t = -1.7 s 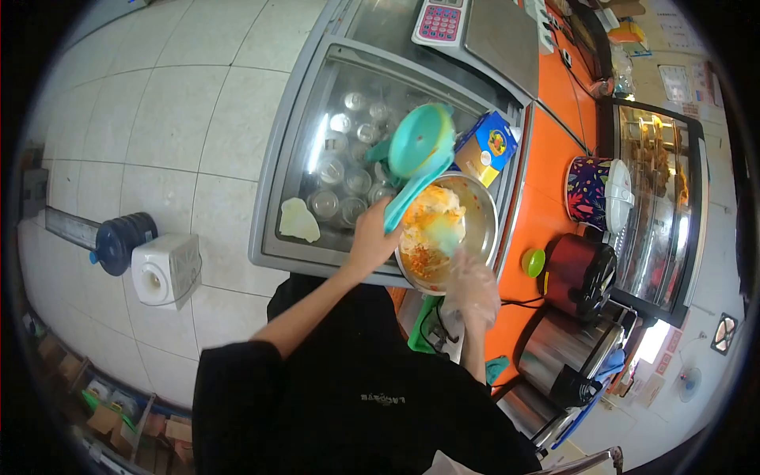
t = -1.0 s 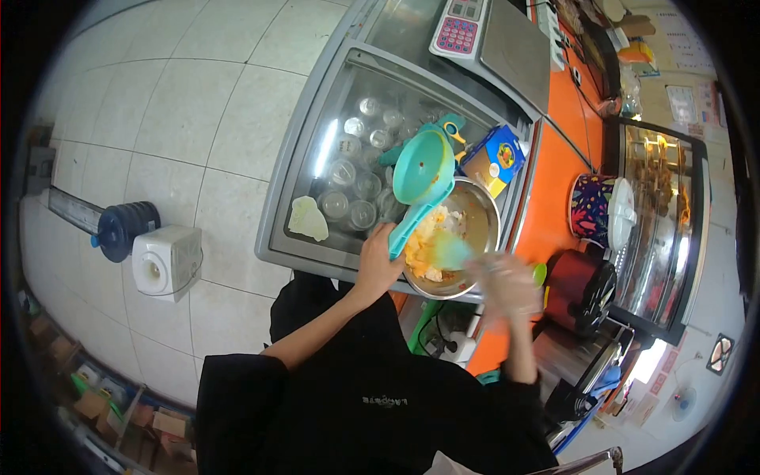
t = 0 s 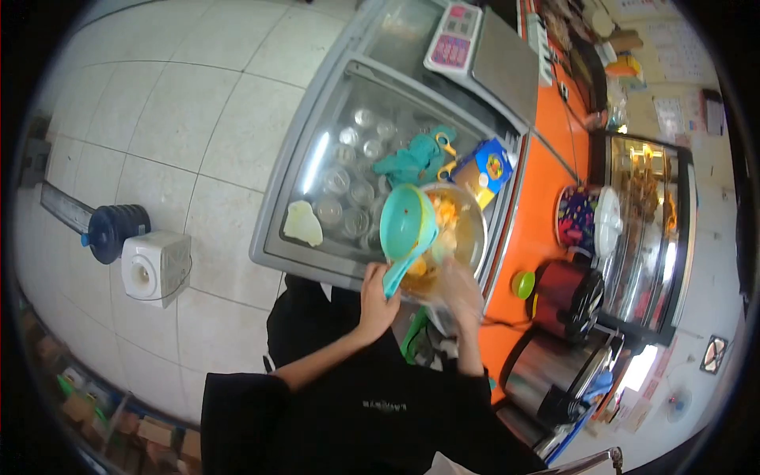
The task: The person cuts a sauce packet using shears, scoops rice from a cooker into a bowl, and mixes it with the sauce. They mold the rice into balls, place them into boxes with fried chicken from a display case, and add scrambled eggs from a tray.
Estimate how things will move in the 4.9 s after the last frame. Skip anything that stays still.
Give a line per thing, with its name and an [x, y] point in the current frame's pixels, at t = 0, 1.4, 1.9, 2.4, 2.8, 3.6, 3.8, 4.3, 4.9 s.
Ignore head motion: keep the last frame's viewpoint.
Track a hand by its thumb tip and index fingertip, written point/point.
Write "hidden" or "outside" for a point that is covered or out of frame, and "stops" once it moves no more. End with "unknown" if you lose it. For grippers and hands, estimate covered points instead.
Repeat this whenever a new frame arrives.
teal rice mold scoop: [406, 228] [435, 234] [433, 251] [422, 244] [436, 210] [424, 260] [420, 244] [410, 236] [426, 223]
light teal rice paddle: [441, 253] [512, 257] [488, 267] [462, 277] [454, 239] [448, 285] [444, 276] [450, 267] [427, 291]
left hand: [394, 288]/[393, 272] [417, 254]/[417, 236] [415, 277]/[429, 226] [383, 267]/[394, 216] [382, 246]/[386, 204] [402, 274]/[400, 257] [391, 274]/[388, 248] [377, 254]/[380, 230] [361, 248]/[380, 220]
right hand: [450, 263]/[456, 273] [501, 268]/[498, 272] [419, 297]/[419, 295] [451, 283]/[448, 289] [457, 269]/[459, 274] [429, 298]/[426, 301] [407, 289]/[412, 284] [420, 289]/[421, 287] [425, 314]/[423, 324]

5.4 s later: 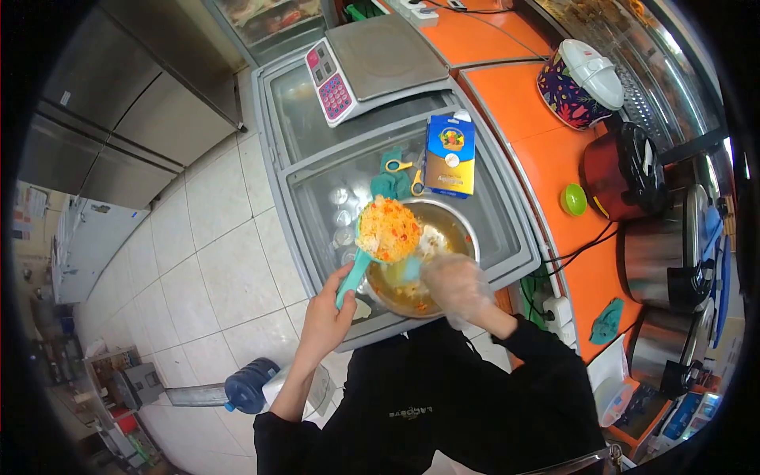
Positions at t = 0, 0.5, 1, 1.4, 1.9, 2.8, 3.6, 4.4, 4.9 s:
teal rice mold scoop: [385, 234] [380, 259] [399, 274] [382, 247] [456, 301] [541, 445] [611, 386] [449, 265] [449, 265]
light teal rice paddle: [410, 270] [448, 238] [424, 295] [414, 284] [434, 286] stops
seasoned rice ball: [389, 229] [401, 248] [415, 280] [396, 271] [534, 368] [583, 445] hidden [601, 380] [601, 380]
left hand: [350, 295]/[350, 268] [367, 280]/[364, 262] [393, 324]/[388, 301] [365, 324]/[367, 302] [499, 415]/[506, 390] [611, 408]/[618, 394] [589, 404]/[590, 390] [582, 396]/[592, 389] [575, 391]/[583, 388]
right hand: [445, 282]/[444, 281] [478, 258]/[482, 262] [421, 328]/[423, 330] [424, 318]/[425, 311] [553, 389]/[559, 360] [600, 449]/[600, 438] [625, 385]/[622, 376] [594, 421]/[591, 417] [594, 428]/[590, 425]

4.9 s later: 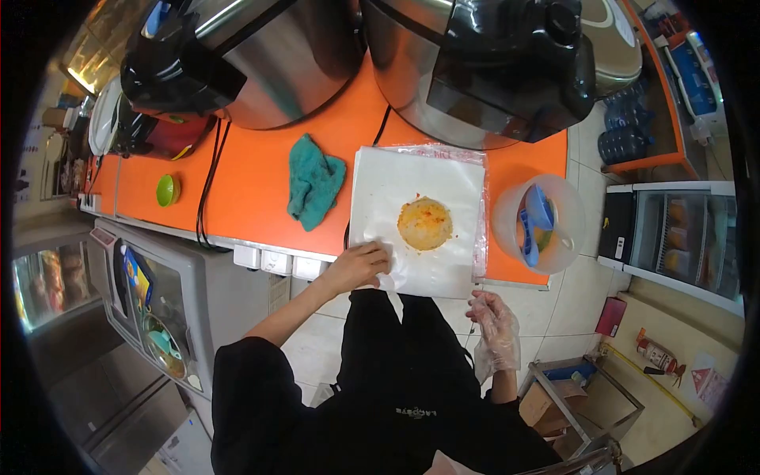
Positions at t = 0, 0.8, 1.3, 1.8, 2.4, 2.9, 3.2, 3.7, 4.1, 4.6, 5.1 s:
left hand: [377, 285]/[383, 272] [385, 277]/[385, 273] [386, 283]/[378, 274] [388, 278]/[385, 273] [392, 284]/[380, 279] [370, 219]/[368, 210] [367, 252]/[363, 250] [374, 192]/[356, 171] [428, 226]/[389, 216] [391, 236]/[393, 228] [408, 186]/[417, 172]
right hand: [478, 304]/[474, 299] [438, 280]/[440, 275] [431, 297]/[441, 282] [426, 284]/[430, 277] [424, 292]/[430, 278] [473, 245]/[478, 229] [464, 243]/[462, 238] [421, 167]/[409, 156] [457, 243]/[450, 235] [454, 256]/[450, 244] [455, 201]/[456, 192]

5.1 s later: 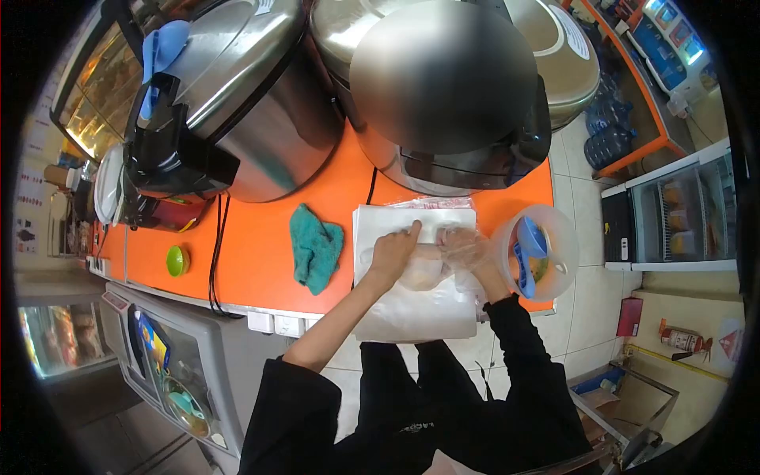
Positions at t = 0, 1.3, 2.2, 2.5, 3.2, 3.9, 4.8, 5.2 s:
seasoned rice ball: [422, 267] [162, 341] [531, 381] [636, 314] [668, 49] outside outside outside
white wrapping paper sheet: [420, 268] [167, 341] [529, 379] [630, 313] [667, 49] outside outside outside
left hand: [402, 242]/[409, 228] [168, 341]/[177, 321] [494, 367]/[510, 344] [654, 295]/[649, 276] [686, 119]/[684, 121] outside outside outside
right hand: [451, 247]/[450, 239] [164, 334]/[159, 308] [572, 400]/[580, 346] [643, 309]/[628, 293] [677, 51]/[670, 46] outside outside outside

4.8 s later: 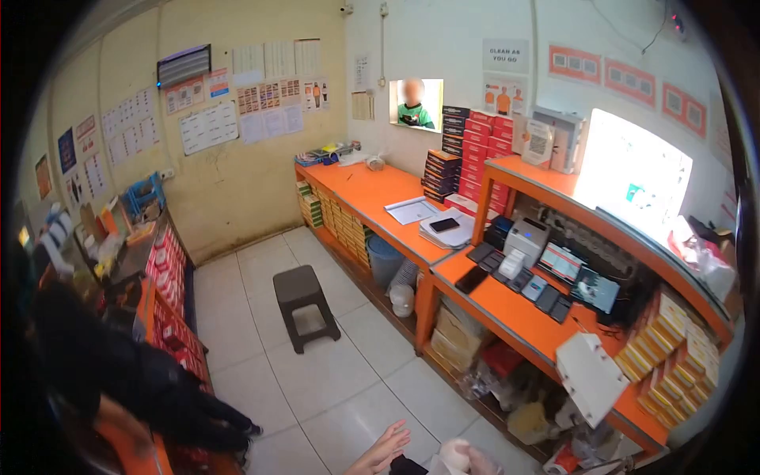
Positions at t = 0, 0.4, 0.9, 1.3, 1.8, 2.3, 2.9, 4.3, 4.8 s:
seasoned rice ball: [455, 456] [378, 242] [367, 208] [359, 195] [359, 188] stops
white wrapping paper sheet: [455, 456] [378, 242] [367, 208] [359, 195] [359, 188] stops
left hand: [403, 429]/[398, 419] [372, 247]/[370, 248] [368, 206]/[367, 212] [362, 193]/[356, 198] [359, 189]/[357, 187] [375, 160]/[377, 154] [360, 147]/[363, 150] [380, 171]/[379, 170] [394, 172]/[395, 171]
right hand: [457, 442]/[452, 437] [379, 241]/[383, 242] [442, 202]/[446, 198] [444, 199]/[457, 197] [449, 203]/[458, 203] [417, 190]/[421, 191] [359, 149]/[369, 152] [456, 195]/[462, 198] [461, 192]/[471, 200]

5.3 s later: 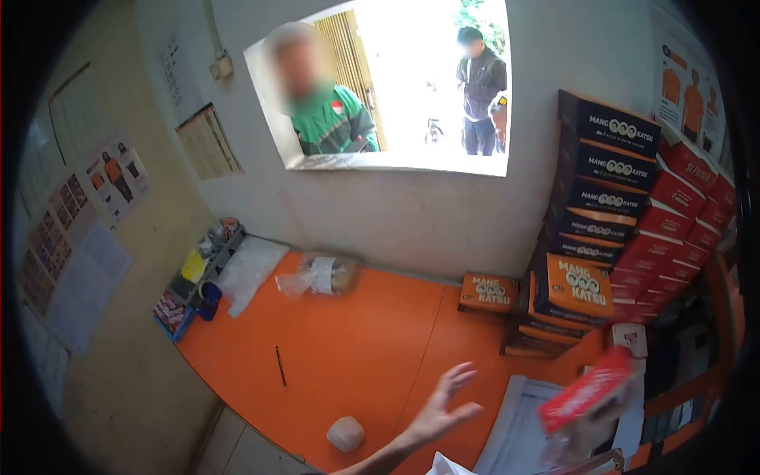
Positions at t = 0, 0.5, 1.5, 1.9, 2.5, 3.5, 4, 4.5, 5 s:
seasoned rice ball: [346, 433] [349, 441] [356, 456] outside hidden hidden hidden hidden hidden
white wrapping paper sheet: [346, 433] [349, 441] [356, 456] outside hidden hidden hidden hidden hidden
red and white takeaway box: [587, 392] [284, 420] [339, 385] outside hidden hidden hidden hidden hidden
left hand: [480, 412]/[468, 367] [271, 387]/[289, 359] [312, 376]/[322, 367] outside unknown
right hand: [582, 378]/[604, 366] [364, 421]/[395, 394] [331, 457]/[356, 447] outside unknown

